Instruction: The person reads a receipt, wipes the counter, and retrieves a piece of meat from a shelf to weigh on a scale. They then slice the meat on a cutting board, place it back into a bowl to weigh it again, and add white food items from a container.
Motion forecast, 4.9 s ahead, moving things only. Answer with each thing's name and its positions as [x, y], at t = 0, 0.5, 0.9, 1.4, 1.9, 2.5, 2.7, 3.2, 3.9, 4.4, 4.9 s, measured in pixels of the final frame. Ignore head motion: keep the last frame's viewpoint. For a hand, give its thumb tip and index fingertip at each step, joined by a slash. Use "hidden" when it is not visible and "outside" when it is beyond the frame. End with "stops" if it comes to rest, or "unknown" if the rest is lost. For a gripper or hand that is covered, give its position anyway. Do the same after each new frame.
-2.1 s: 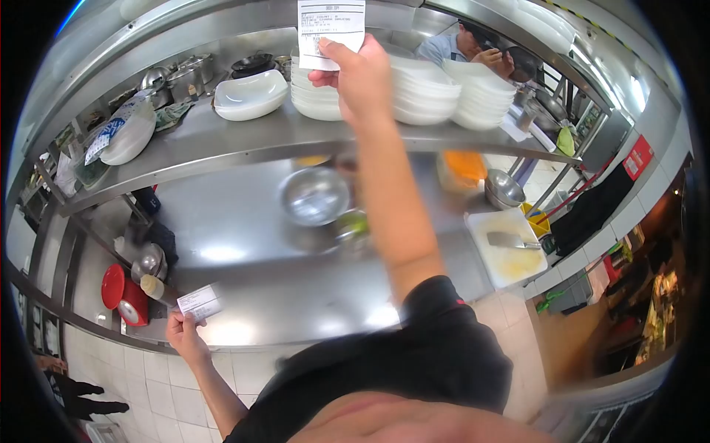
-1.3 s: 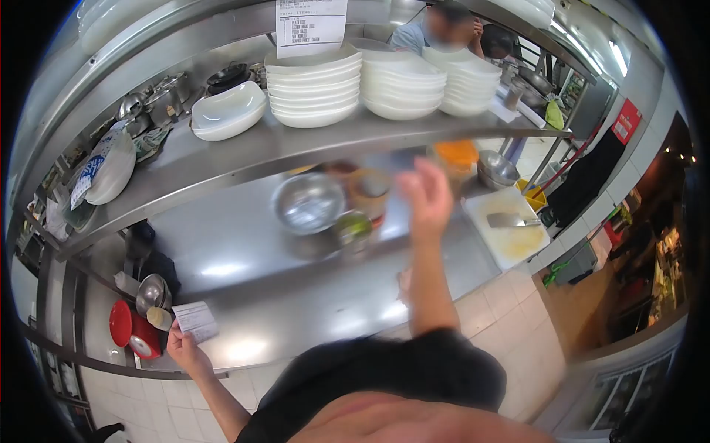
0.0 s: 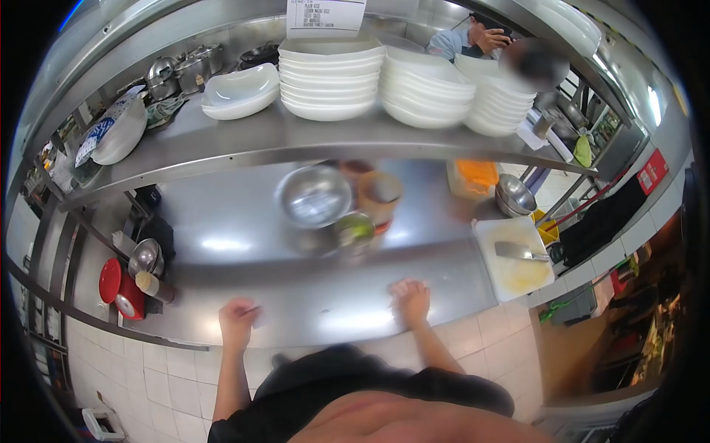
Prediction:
small white paper receipt: [255, 313] [245, 310] [191, 314] [130, 314] [143, 341] outside outside hidden hidden hidden [117, 407]
pink wiping cloth: [406, 292] [407, 291] [393, 298] [346, 299] [252, 306] stops
left hand: [257, 312]/[252, 306] [237, 311]/[231, 299] [221, 303]/[223, 311] [120, 307]/[131, 300] [155, 350]/[146, 334] outside outside unknown
right hand: [402, 297]/[404, 287] [404, 292]/[407, 285] [378, 305]/[386, 287] [336, 310]/[338, 293] [172, 350]/[170, 329] outside outside unknown

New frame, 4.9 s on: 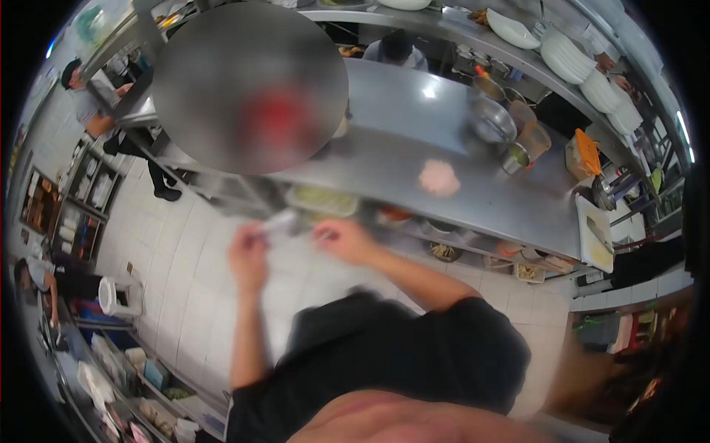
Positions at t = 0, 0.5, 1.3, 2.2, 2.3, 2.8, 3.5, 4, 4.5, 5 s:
small white paper receipt: [277, 225] outside outside outside stops
pink wiping cloth: [439, 177] [439, 177] [436, 180] [432, 153] [428, 153] [456, 184] [517, 201] [449, 181] stops
small steel bowl: [321, 110] [321, 110] [321, 110] [321, 110] [321, 110] [321, 110] [321, 110] [321, 110] [321, 107] [310, 92]
left hand: [256, 231]/[258, 228] outside outside [416, 142]/[433, 149] [413, 139]/[437, 148] [447, 185]/[448, 184] [415, 256]/[405, 264] [308, 121]/[316, 133] [304, 112]/[312, 111] [299, 105]/[305, 103]
right hand: [318, 245]/[317, 236] [385, 193]/[390, 191] [418, 190]/[421, 179] [419, 157]/[420, 148] [418, 162]/[422, 151] [451, 188]/[451, 176] [525, 201]/[522, 196] [430, 196]/[433, 187] [444, 204]/[445, 193] [488, 289]/[492, 281]

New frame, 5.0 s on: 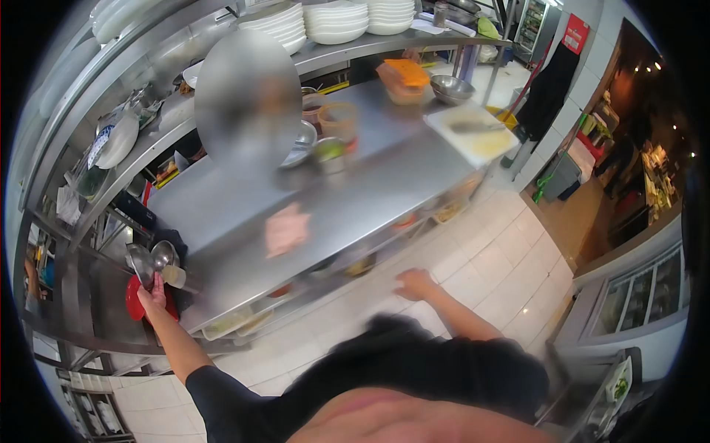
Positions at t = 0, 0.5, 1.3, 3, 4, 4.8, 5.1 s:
small steel bowl: [140, 266] [345, 318] [426, 155] stops
second roast pork belly strip: hidden hidden hidden hidden [515, 196] [506, 186] [495, 190]
left hand: [141, 282]/[145, 275] [333, 340]/[332, 336] [441, 297]/[436, 293] [471, 154]/[471, 142] [521, 209]/[511, 190] [515, 191]/[504, 182] [496, 186]/[491, 183]
right hand: [393, 292]/[394, 279] [388, 341]/[385, 322] [470, 303]/[462, 305] [496, 265]/[493, 267] [529, 198]/[516, 197] [513, 188]/[505, 191] [514, 190]/[507, 193]

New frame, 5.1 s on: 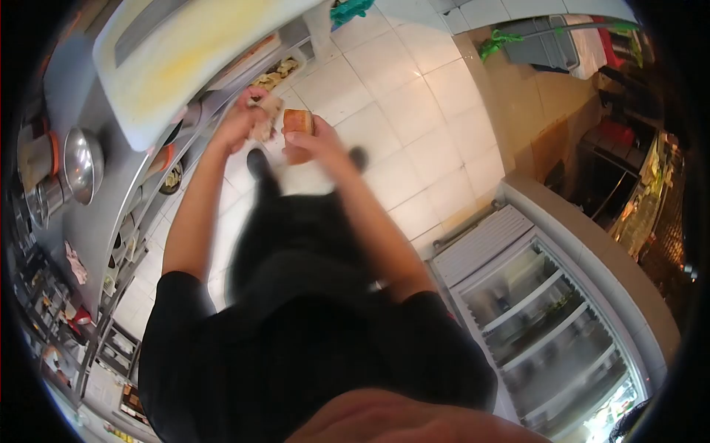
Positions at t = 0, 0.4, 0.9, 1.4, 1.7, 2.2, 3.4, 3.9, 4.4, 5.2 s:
small steel bowl: [82, 165] [82, 165] [82, 165] [87, 216] [80, 340] [69, 324] [65, 311] [65, 306] [98, 192] [76, 148]
roast pork belly strip: [297, 135] [392, 198] [295, 198] [107, 231] [58, 297] [69, 341] [71, 333] [66, 328] [84, 243] hidden
left hand: [263, 109]/[262, 90] [257, 39]/[249, 29] [120, 200]/[124, 204] [88, 245]/[81, 238] [91, 350]/[93, 353] [77, 338]/[80, 336] [74, 341]/[79, 335] [70, 336]/[69, 330] [81, 259]/[84, 256] [84, 174]/[83, 156]
right hand: [292, 136]/[293, 123] [389, 196]/[388, 183] [290, 224]/[290, 192] [99, 240]/[102, 212] [60, 302]/[56, 294] [70, 340]/[66, 337] [54, 295]/[45, 288] [81, 269]/[75, 255] [110, 264]/[114, 254] [214, 147]/[224, 143]

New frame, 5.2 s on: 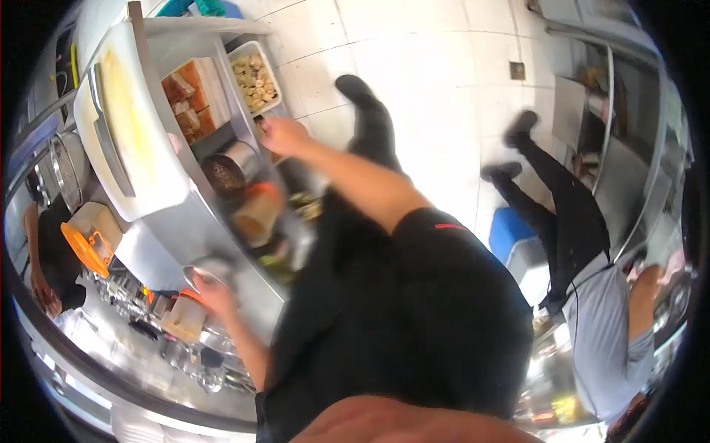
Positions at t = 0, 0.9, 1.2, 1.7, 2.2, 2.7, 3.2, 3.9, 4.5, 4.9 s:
small steel bowl: [209, 277] [266, 236] [266, 236] [292, 241] [316, 371] [315, 368] [313, 370] [315, 373] [324, 381] [324, 362]
roast pork belly strip: hidden [225, 294] [254, 325] [302, 376] [334, 404] [338, 394] [337, 393] [339, 394] [343, 403] [343, 410]
second roast pork belly strip: hidden [175, 222] [245, 332] [299, 377] [334, 399] [335, 391] [334, 391] [334, 392] stops
left hand: [208, 276]/[196, 268] [232, 296]/[231, 302] [259, 322]/[257, 326] [293, 337]/[274, 339] [362, 415]/[360, 419] [407, 354]/[408, 352] [404, 356]/[404, 354] [411, 350]/[411, 347] [398, 366]/[397, 364] [352, 404]/[343, 413]
right hand: [261, 141]/[265, 131] [186, 239]/[172, 217] [249, 332]/[234, 326] [273, 328]/[270, 318] [324, 403]/[325, 400] [328, 394]/[330, 393] [325, 400]/[324, 392] [327, 401]/[325, 393] [335, 402]/[334, 401] [331, 397]/[331, 396]

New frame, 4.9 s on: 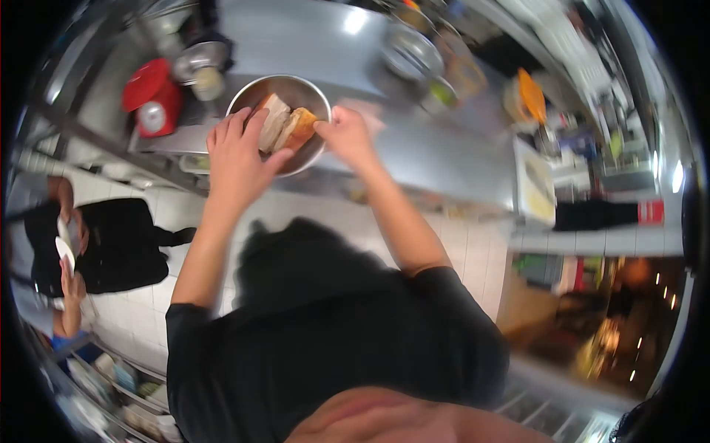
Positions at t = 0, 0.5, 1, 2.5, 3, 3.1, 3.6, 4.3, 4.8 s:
small steel bowl: [278, 124] [424, 190] [466, 165] hidden [503, 156] [503, 156] hidden hidden hidden
roast pork belly strip: [272, 120] [452, 188] hidden hidden hidden hidden hidden hidden hidden
second roast pork belly strip: [296, 131] [458, 200] hidden hidden hidden hidden hidden hidden hidden
wide roast pork belly chunk: hidden hidden hidden hidden hidden hidden hidden [503, 206] [502, 237]
left hand: [277, 153]/[262, 111] [451, 205]/[454, 174] [492, 193]/[497, 179] [506, 202]/[516, 201] [500, 198]/[502, 190] [499, 181]/[501, 171] [478, 147]/[482, 138] [498, 210]/[507, 201] [495, 240]/[505, 234]
right hand: [318, 124]/[329, 132] [472, 212]/[473, 215] [498, 193]/[495, 198] [470, 249]/[471, 247] [473, 255]/[473, 253] [472, 256]/[473, 255] [467, 266]/[468, 265] [476, 252]/[476, 250] [498, 242]/[507, 235]

